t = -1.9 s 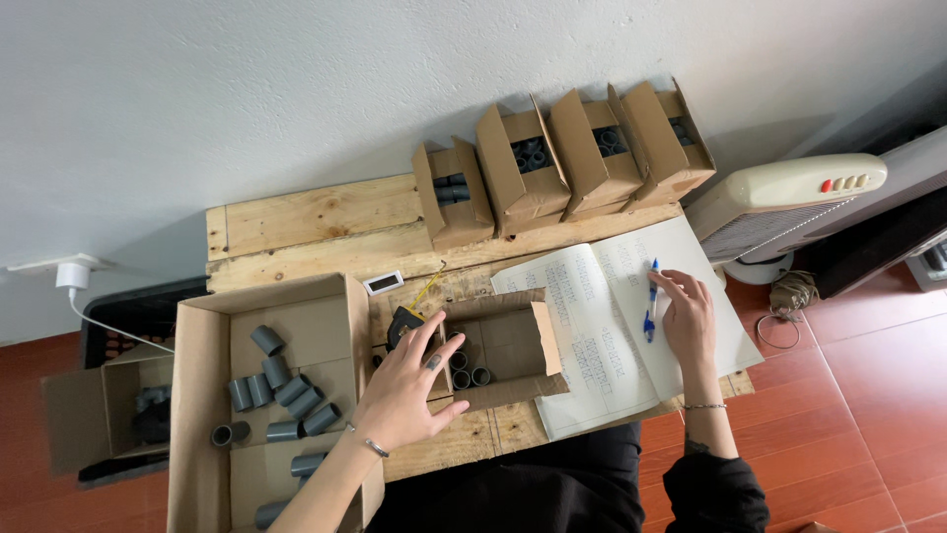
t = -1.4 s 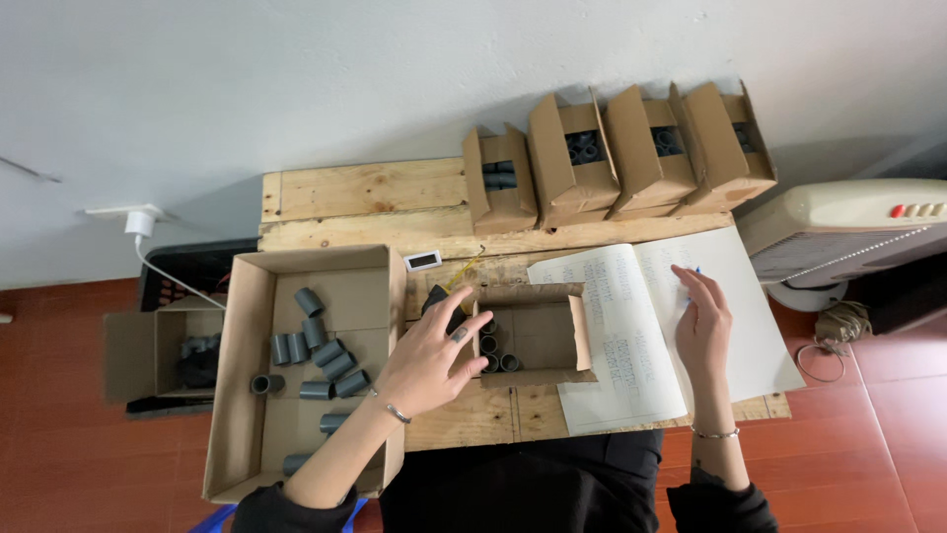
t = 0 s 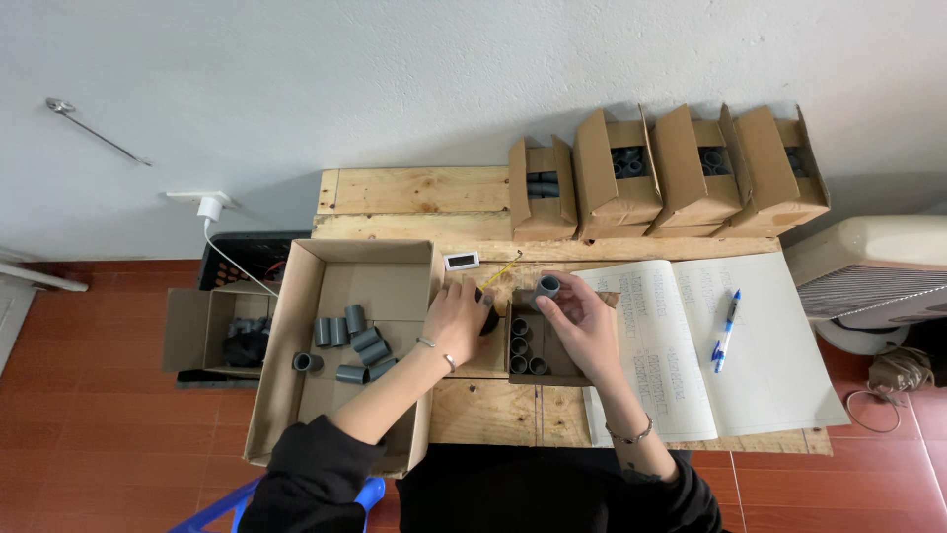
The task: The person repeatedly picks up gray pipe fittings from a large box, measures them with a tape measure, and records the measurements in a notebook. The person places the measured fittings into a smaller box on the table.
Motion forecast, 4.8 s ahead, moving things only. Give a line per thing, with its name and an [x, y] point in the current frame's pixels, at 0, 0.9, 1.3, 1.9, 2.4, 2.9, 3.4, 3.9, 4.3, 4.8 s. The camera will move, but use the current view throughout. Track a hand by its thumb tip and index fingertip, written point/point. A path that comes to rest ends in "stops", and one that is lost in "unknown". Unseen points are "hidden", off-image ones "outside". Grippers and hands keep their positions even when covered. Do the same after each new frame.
black and yellow tape measure: [482, 315] [514, 348] [512, 353] [512, 354] [512, 354] [516, 356] stops
gray pipe fitting: [549, 287] [581, 288] stops
left hand: [477, 331]/[486, 295] [520, 381]/[528, 308] [519, 388]/[529, 319] [519, 389]/[528, 322] [520, 388]/[531, 320] [521, 392]/[531, 315] [528, 394]/[537, 315] stops
right hand: [538, 298]/[545, 275] [573, 303]/[585, 278] [569, 303]/[581, 277] [566, 304]/[578, 279] [567, 302]/[577, 279] [564, 303]/[579, 271] [572, 299]/[580, 270] stops

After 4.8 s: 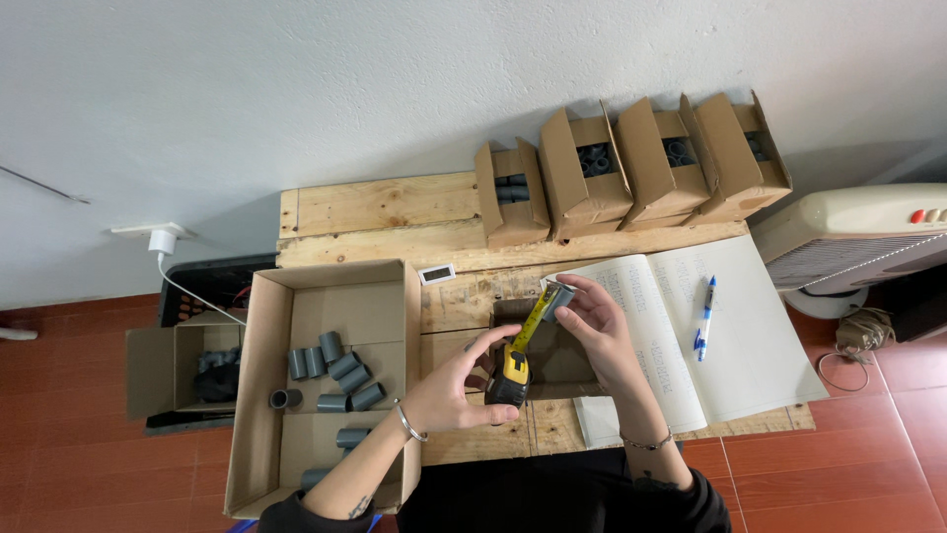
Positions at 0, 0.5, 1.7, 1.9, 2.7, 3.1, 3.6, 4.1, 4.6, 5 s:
black and yellow tape measure: [507, 378] [510, 382] [510, 386] [510, 387] [513, 382] [514, 382] [514, 382] [513, 382] [507, 375] [459, 326]
left hand: [519, 420]/[519, 327] [518, 425]/[523, 336] [516, 426]/[527, 343] [516, 426]/[527, 343] [522, 417]/[525, 334] [522, 417]/[526, 336] [522, 417]/[526, 336] [522, 417]/[527, 334] [523, 418]/[519, 321] [475, 352]/[464, 304]
right hand: [555, 309]/[558, 276] [576, 306]/[559, 282] [577, 309]/[558, 280] [577, 309]/[558, 280] [559, 310]/[570, 284] stops

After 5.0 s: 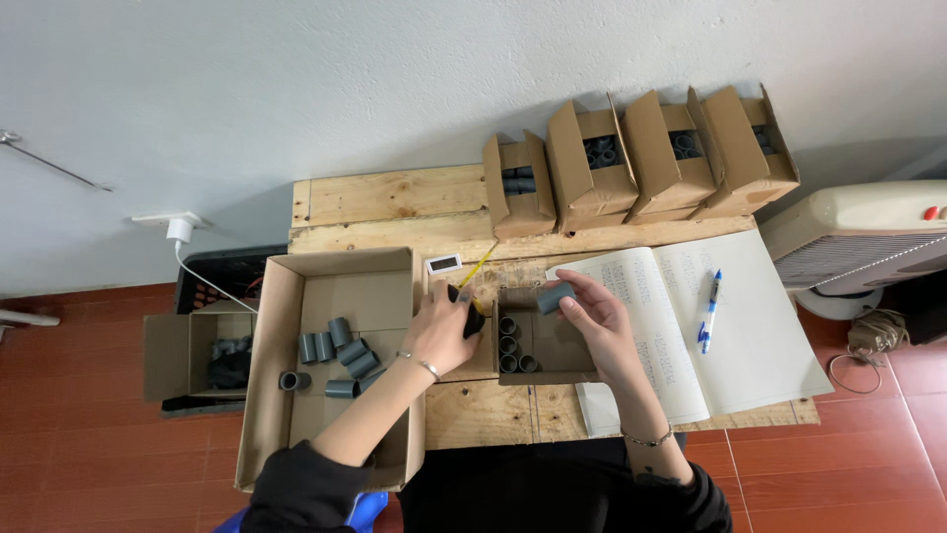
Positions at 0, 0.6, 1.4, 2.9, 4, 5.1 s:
blue and white pen: [710, 311] [710, 311] [710, 311] [742, 300] [717, 311] [717, 311]
gray pipe fitting: [555, 298] [543, 323] [527, 346] stops
gray pipe fitting: [339, 332] [339, 332] [339, 332] [339, 332] hidden [526, 286]
left hand: [479, 338]/[470, 292] [475, 316]/[482, 285] [519, 376]/[514, 315] [516, 373]/[509, 312] [344, 330]/[336, 321] [484, 345]/[480, 300]
right hand: [562, 298]/[558, 273] [541, 330]/[533, 311] [713, 284]/[728, 264] [712, 293]/[709, 290] [715, 300]/[695, 282] [522, 308]/[529, 280]

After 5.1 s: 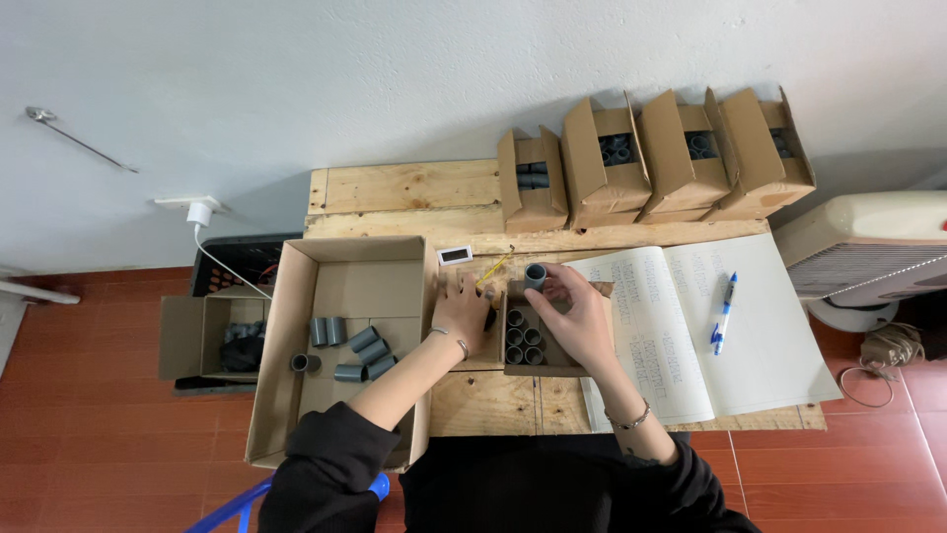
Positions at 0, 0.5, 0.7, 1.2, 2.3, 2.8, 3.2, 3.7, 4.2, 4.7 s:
black and yellow tape measure: [481, 312] [496, 320] [519, 355] [516, 354] stops
gray pipe fitting: [534, 277] [569, 282] stops
left hand: [490, 334]/[488, 289] [513, 345]/[507, 284] [531, 391]/[534, 316] [526, 388]/[532, 310] [524, 377]/[534, 308] [523, 375]/[532, 301] stops
right hand: [529, 295]/[537, 267] [565, 294]/[572, 267] [567, 295]/[576, 268] [562, 292]/[571, 270] [562, 291]/[567, 267] [562, 288]/[565, 265] [562, 288]/[561, 266] [563, 288]/[562, 266] [564, 288]/[563, 267] [570, 283]/[566, 257]

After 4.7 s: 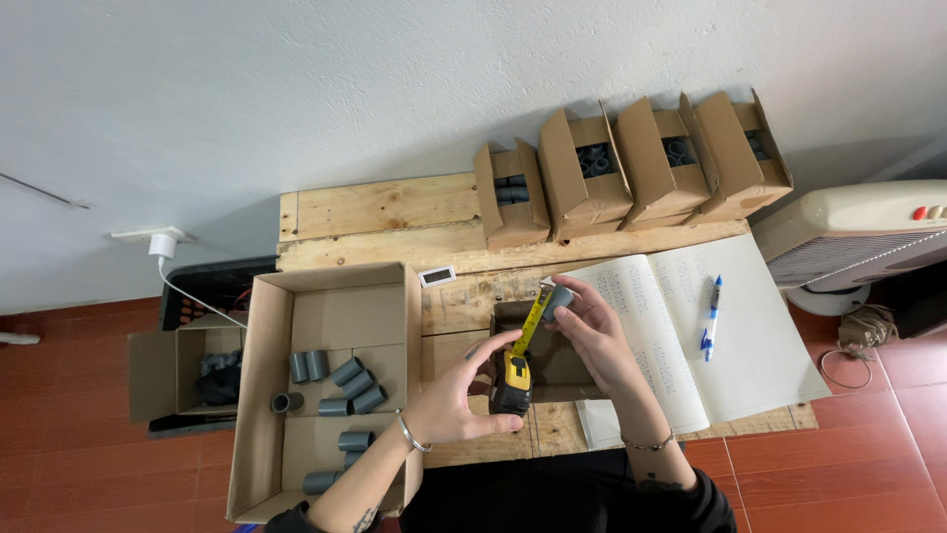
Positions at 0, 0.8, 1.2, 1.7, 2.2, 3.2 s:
right hand: [559, 309]/[552, 280] [573, 297]/[552, 291] [573, 297]/[551, 290] [573, 298]/[550, 291] [570, 303]/[567, 291] [553, 315]/[562, 293]

